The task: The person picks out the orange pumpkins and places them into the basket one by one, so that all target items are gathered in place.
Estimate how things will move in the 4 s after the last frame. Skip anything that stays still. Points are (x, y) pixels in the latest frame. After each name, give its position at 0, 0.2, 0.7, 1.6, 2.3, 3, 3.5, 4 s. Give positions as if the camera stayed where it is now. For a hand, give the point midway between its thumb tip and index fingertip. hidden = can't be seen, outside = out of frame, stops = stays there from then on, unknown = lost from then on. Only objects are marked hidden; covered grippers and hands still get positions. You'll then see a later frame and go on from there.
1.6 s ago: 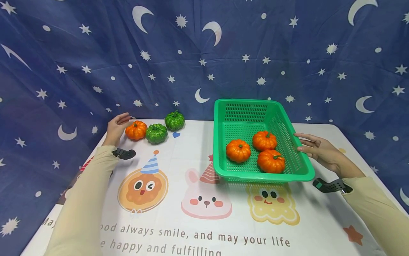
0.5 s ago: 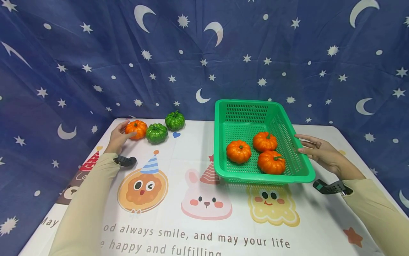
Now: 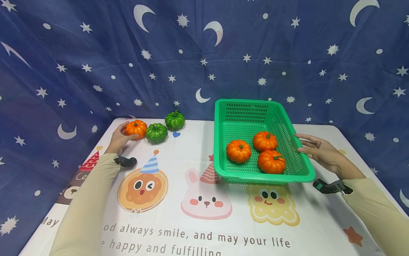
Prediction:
orange pumpkin: (136, 129) (136, 129) (135, 130) (135, 130) (134, 130) (133, 126) (136, 119) (146, 113)

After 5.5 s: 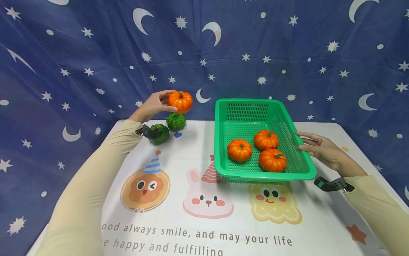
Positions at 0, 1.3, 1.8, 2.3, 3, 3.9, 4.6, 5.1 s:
orange pumpkin: (180, 102) (220, 103) (234, 104) (244, 106) (247, 110) (248, 119) (246, 126) (246, 128)
left hand: (177, 101) (217, 101) (230, 101) (240, 103) (244, 107) (246, 116) (245, 122) (245, 125)

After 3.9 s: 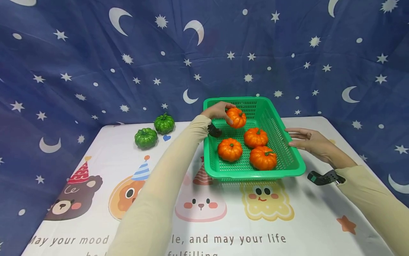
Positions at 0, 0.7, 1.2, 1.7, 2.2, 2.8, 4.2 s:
orange pumpkin: (236, 118) (234, 125) (235, 127) (234, 126) (235, 127) (235, 128) (236, 130)
left hand: (234, 115) (233, 121) stops

